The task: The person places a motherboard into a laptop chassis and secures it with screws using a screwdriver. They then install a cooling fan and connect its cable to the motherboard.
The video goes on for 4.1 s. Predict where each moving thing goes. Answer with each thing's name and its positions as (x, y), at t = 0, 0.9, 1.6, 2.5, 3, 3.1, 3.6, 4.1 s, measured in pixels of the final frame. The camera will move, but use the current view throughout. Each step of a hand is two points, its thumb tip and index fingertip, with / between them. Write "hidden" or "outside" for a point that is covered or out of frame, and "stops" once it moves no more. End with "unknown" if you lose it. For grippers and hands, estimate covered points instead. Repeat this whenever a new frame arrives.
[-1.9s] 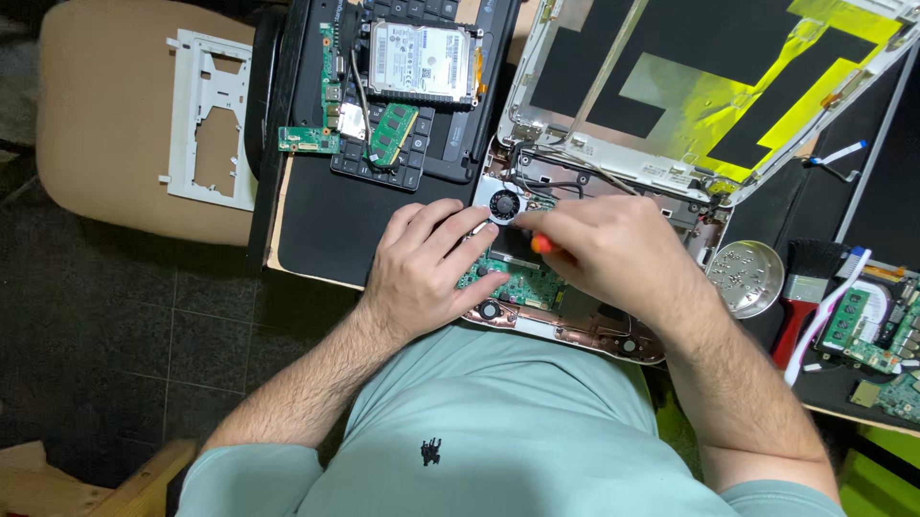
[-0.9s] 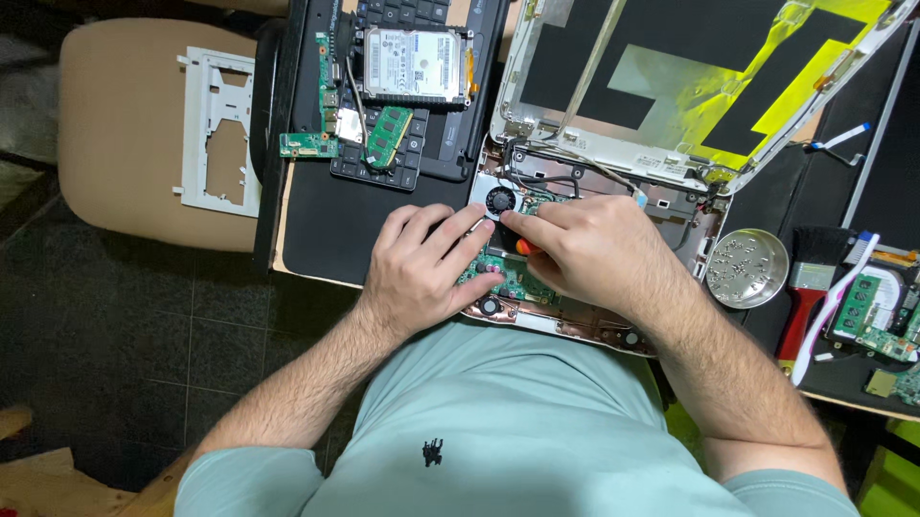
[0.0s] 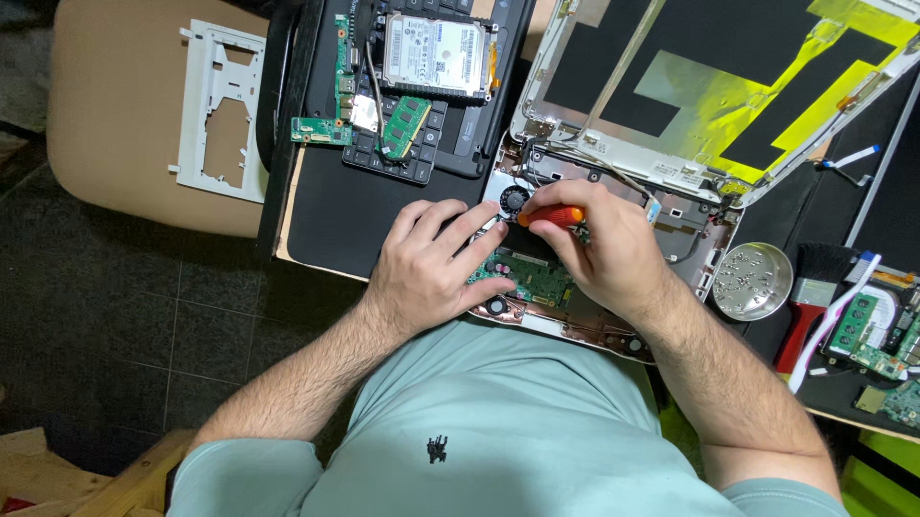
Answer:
left hand: (519, 287)/(503, 228) (522, 287)/(504, 228) (521, 283)/(500, 231) (519, 282)/(489, 242) stops
right hand: (534, 220)/(542, 196) (542, 220)/(536, 231) (526, 226)/(527, 225) (513, 234)/(515, 236) (504, 227)/(512, 228) (511, 234)/(525, 237) (513, 232)/(529, 229) (509, 229)/(525, 225)

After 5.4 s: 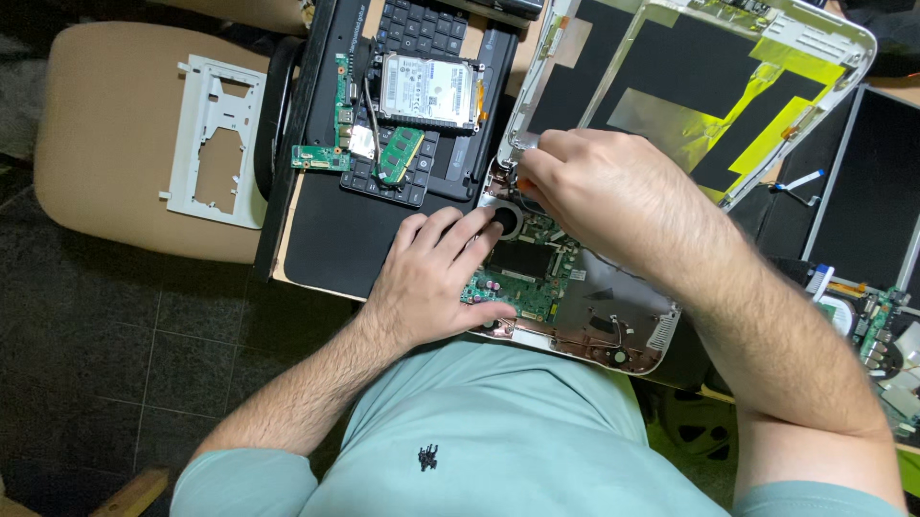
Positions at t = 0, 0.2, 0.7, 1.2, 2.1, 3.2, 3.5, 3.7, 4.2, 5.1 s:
red and orange screwdriver: (525, 185) (513, 186) hidden hidden hidden hidden hidden (559, 187) (642, 266) (627, 265)
left hand: (519, 317)/(498, 228) (523, 319)/(504, 227) (519, 305)/(503, 228) (518, 303)/(507, 227) (517, 300)/(506, 228) (515, 294)/(505, 227) (517, 294)/(506, 229) (509, 268)/(502, 226) (528, 223)/(529, 223) (535, 206)/(527, 208)
right hand: (535, 184)/(543, 175) (524, 182)/(535, 178) (519, 190)/(527, 185) (509, 192)/(517, 189) (509, 185)/(512, 180) (496, 182)/(503, 180) (503, 176)/(519, 183) (554, 191)/(585, 185) (618, 259)/(618, 250) (611, 254)/(608, 247)

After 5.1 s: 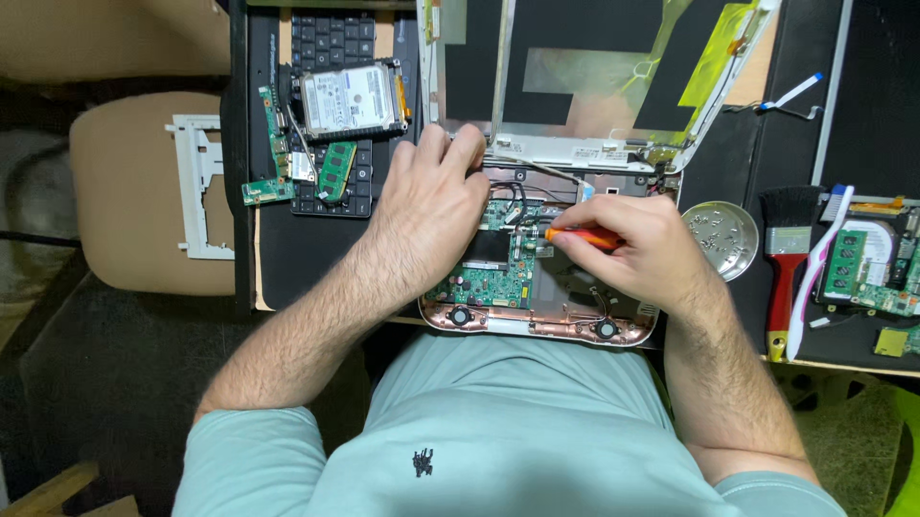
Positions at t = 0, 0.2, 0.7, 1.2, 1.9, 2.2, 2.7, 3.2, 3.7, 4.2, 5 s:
red and orange screwdriver: (578, 237) (577, 239) (577, 244) (632, 229) (605, 278) (578, 265) hidden hidden hidden hidden hidden
left hand: (477, 193)/(470, 197) (479, 191)/(475, 191) (481, 196)/(482, 192) (461, 258)/(453, 251) (497, 218)/(488, 222) (495, 216)/(488, 215) (501, 215)/(493, 214) (482, 220)/(475, 218) (480, 220)/(473, 217) (463, 230)/(450, 218) (463, 235)/(456, 224)
right hand: (559, 229)/(553, 222) (557, 231)/(549, 226) (556, 239)/(548, 234) (630, 227)/(637, 183) (604, 276)/(595, 261) (599, 261)/(582, 260) (564, 248)/(548, 248) (499, 200)/(500, 207) (499, 212)/(495, 212) (496, 215)/(498, 213) (485, 212)/(488, 213)

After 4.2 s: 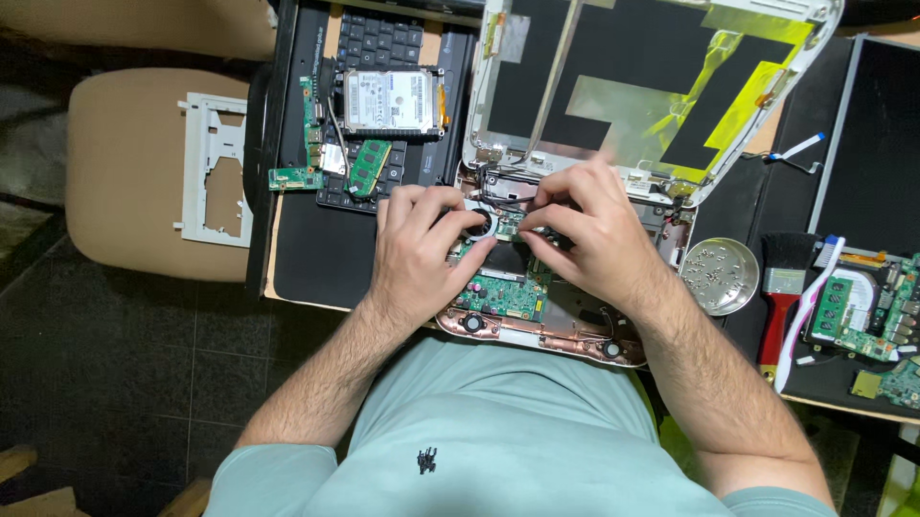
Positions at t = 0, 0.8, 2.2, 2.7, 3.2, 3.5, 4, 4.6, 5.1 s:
right hand: (523, 227)/(527, 226) (511, 224)/(515, 225) (514, 222)/(518, 224) (513, 224)/(509, 227) (505, 235)/(516, 242) (534, 234)/(528, 234) (517, 233)/(510, 229) (515, 234)/(512, 232) (525, 230)/(530, 232)

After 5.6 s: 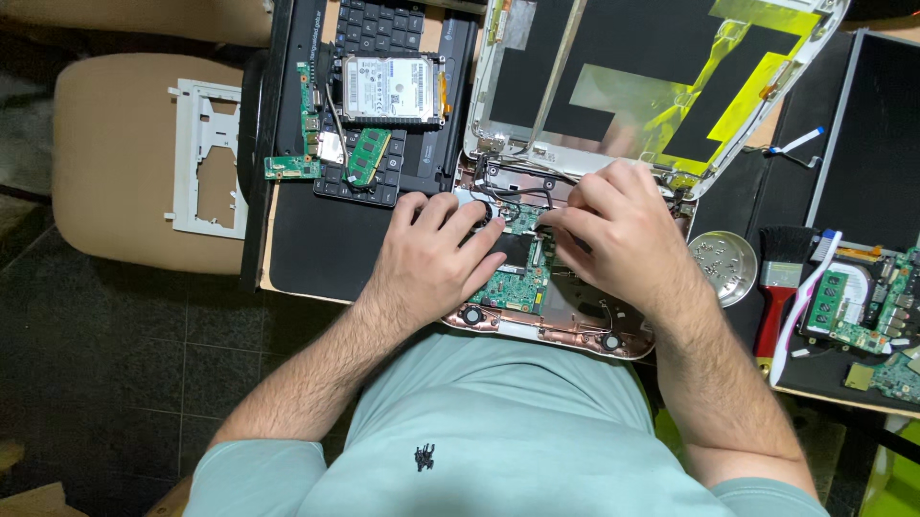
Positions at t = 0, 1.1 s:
left hand: (503, 248)/(497, 224) (535, 224)/(519, 226)

